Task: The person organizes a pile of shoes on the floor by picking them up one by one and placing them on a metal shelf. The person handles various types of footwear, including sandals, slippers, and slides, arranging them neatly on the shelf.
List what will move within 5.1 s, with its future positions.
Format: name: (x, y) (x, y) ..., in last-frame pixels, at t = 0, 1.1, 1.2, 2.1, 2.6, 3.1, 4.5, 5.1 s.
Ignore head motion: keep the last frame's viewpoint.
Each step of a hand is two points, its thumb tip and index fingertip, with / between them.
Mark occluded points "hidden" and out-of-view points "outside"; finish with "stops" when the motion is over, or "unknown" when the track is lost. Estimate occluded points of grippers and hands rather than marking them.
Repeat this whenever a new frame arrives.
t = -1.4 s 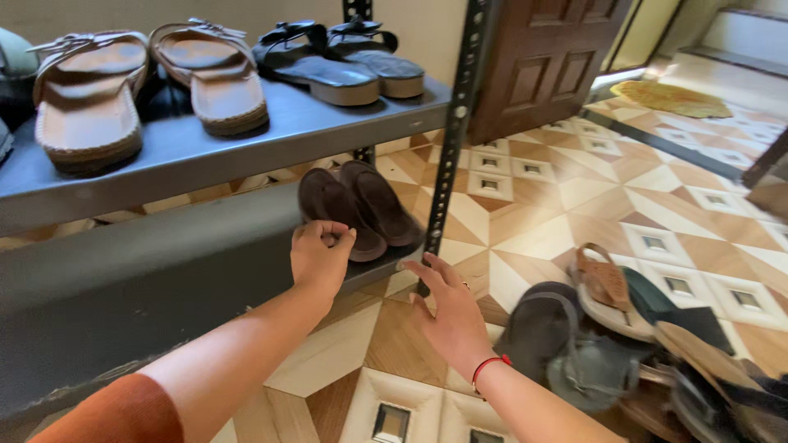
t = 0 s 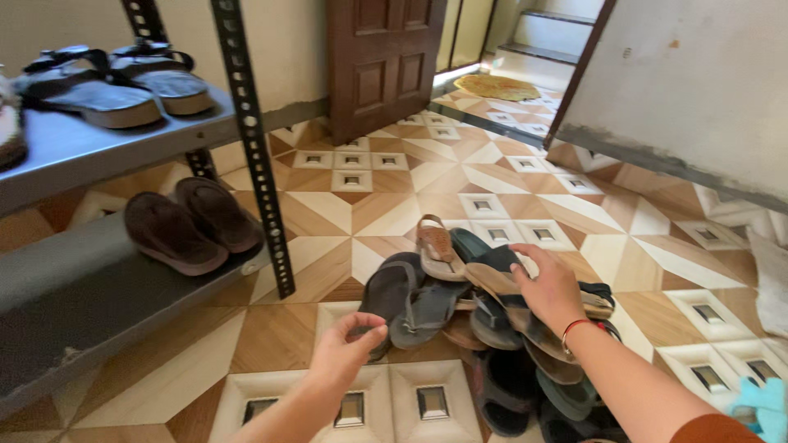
tan sandal with black straps: (589, 297) (589, 297) (589, 297) (578, 297) (584, 299) (596, 278) (467, 237) (327, 279)
left hand: (384, 330)/(382, 325) (488, 365)/(486, 356) (490, 365)/(487, 357) (480, 384)/(478, 376) (470, 382)/(468, 373) (466, 378)/(464, 365) (428, 323)/(417, 281) (347, 298)/(336, 268)
right hand: (514, 268)/(514, 248) (586, 289)/(589, 279) (584, 287)/(586, 280) (583, 294)/(588, 283) (590, 293)/(601, 285) (592, 276)/(609, 265) (493, 192)/(471, 213) (420, 201)/(362, 232)

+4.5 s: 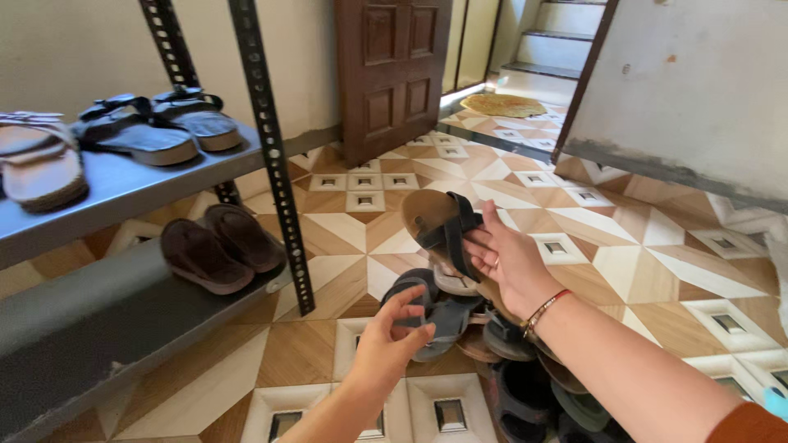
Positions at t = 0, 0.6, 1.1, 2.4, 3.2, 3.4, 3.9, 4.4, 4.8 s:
tan sandal with black straps: (458, 250) (362, 282) (292, 302) (147, 293) (155, 288) (158, 289) (158, 287) (164, 288) (145, 292)
left hand: (433, 332)/(423, 292) (356, 310)/(346, 282) (289, 318)/(274, 312) (110, 288)/(115, 289) (125, 289)/(128, 291) (126, 290)/(127, 292) (140, 289)/(133, 296) (153, 291)/(114, 281) (203, 290)/(175, 268)
right hand: (490, 207)/(472, 227) (420, 217)/(369, 247) (337, 237)/(304, 273) (149, 374)/(127, 335) (162, 360)/(143, 324) (163, 360)/(148, 325) (165, 360)/(153, 323) (187, 356)/(173, 315) (226, 339)/(212, 294)

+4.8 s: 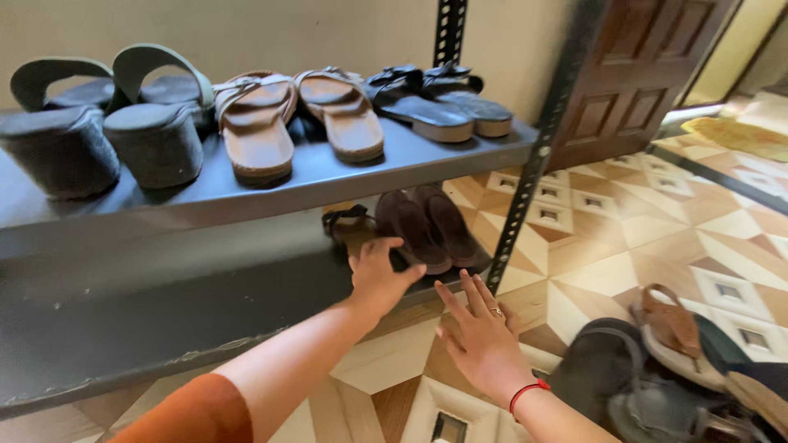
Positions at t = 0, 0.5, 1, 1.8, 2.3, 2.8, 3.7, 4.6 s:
tan sandal with black straps: (763, 400) (763, 400) (763, 400) (763, 400) (763, 400) outside (751, 422) (600, 401)
left hand: (422, 272)/(399, 241) (514, 324)/(497, 275) (620, 374)/(601, 316) outside/(764, 417) outside outside outside/(723, 411) (615, 389)/(610, 371)
right hand: (441, 331)/(437, 280) (530, 342)/(528, 283) (637, 375)/(636, 311) outside outside outside outside outside

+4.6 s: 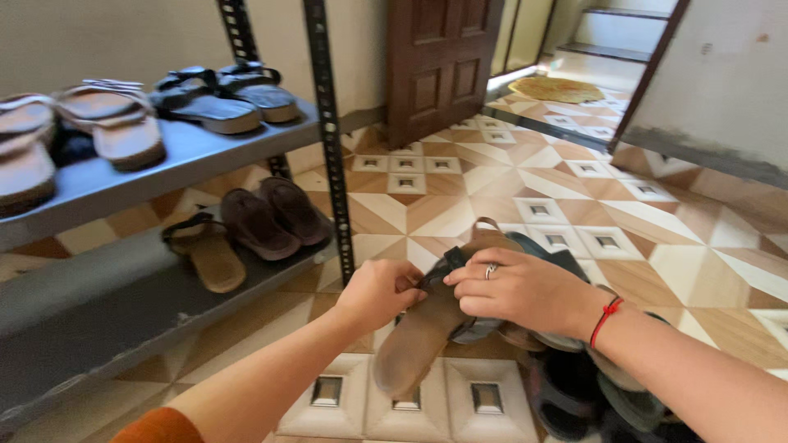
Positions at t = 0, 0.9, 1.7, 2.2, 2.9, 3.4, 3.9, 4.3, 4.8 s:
tan sandal with black straps: (433, 314) (271, 308) (184, 280) (158, 286) (162, 280) (167, 278) (172, 277) (185, 280) (156, 288)
left hand: (421, 297)/(420, 285) (239, 287)/(242, 280) (143, 271)/(146, 270) (114, 277)/(117, 280) (121, 282)/(118, 282) (131, 280)/(124, 275) (147, 284)/(112, 277) (163, 274)/(117, 267) (214, 272)/(205, 263)
right hand: (485, 309)/(473, 302) (318, 314)/(301, 297) (182, 341)/(177, 297) (162, 348)/(144, 318) (161, 354)/(154, 315) (162, 351)/(155, 313) (167, 350)/(158, 311) (196, 340)/(176, 302) (254, 335)/(234, 296)

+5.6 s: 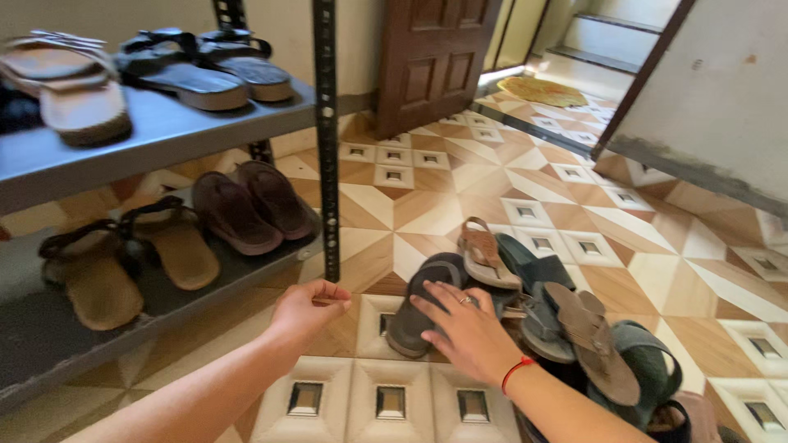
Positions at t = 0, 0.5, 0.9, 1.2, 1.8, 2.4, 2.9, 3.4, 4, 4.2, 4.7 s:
grey thin-strap flip-flop: (543, 326) (543, 326) (543, 326) (541, 329) (543, 323) (472, 360) (408, 388) (380, 393) (395, 392) (393, 391) (376, 379)
grey thin-strap flip-flop: (475, 313) (475, 313) (475, 313) (475, 313) (474, 324) (476, 313) (476, 313) (476, 313) (468, 318) (467, 318) (452, 327)
left hand: (347, 306)/(344, 301) (410, 312)/(410, 306) (458, 320)/(461, 308) (468, 328)/(472, 311) (446, 357)/(463, 344) (429, 359)/(437, 342) (365, 345)/(373, 338) (343, 359)/(351, 351) (359, 393)/(349, 367) (349, 385)/(349, 368) (330, 386)/(332, 366)
right hand: (428, 336)/(414, 299) (511, 300)/(506, 284) (551, 301)/(542, 290) (543, 309)/(536, 301) (525, 314)/(520, 307) (469, 330)/(467, 325) (390, 356)/(383, 363) (411, 334)/(410, 331) (471, 360)/(459, 348) (470, 355)/(459, 346) (466, 334)/(453, 324)

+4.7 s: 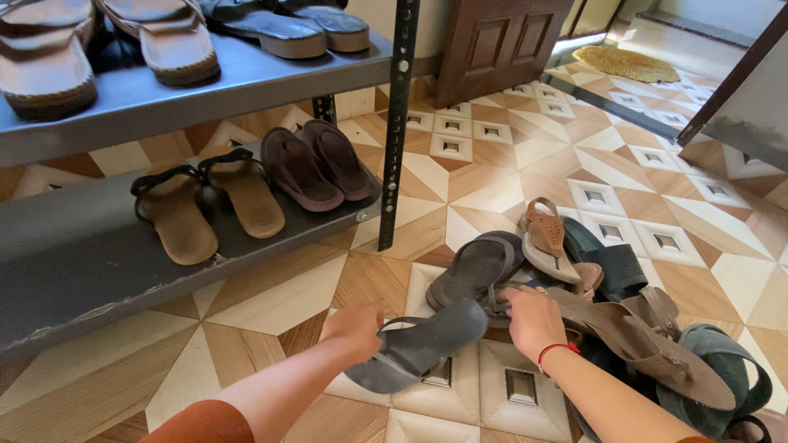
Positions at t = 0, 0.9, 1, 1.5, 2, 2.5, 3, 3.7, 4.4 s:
grey thin-strap flip-flop: (502, 304) (453, 274) (441, 269) (348, 259) (258, 285) (160, 286) (70, 249) (97, 229) (101, 230)
left hand: (375, 344)/(378, 326) (397, 307)/(391, 300) (395, 310)/(394, 305) (356, 314)/(338, 277) (249, 283)/(236, 272) (122, 267)/(127, 267) (49, 245)/(62, 248) (85, 222)/(89, 223) (119, 234)/(76, 216)
right hand: (516, 312)/(503, 300) (453, 261)/(454, 241) (439, 254)/(445, 233) (350, 238)/(372, 220) (271, 227)/(285, 222) (208, 288)/(220, 275) (99, 347)/(93, 291) (121, 324)/(96, 282) (107, 327)/(90, 276)

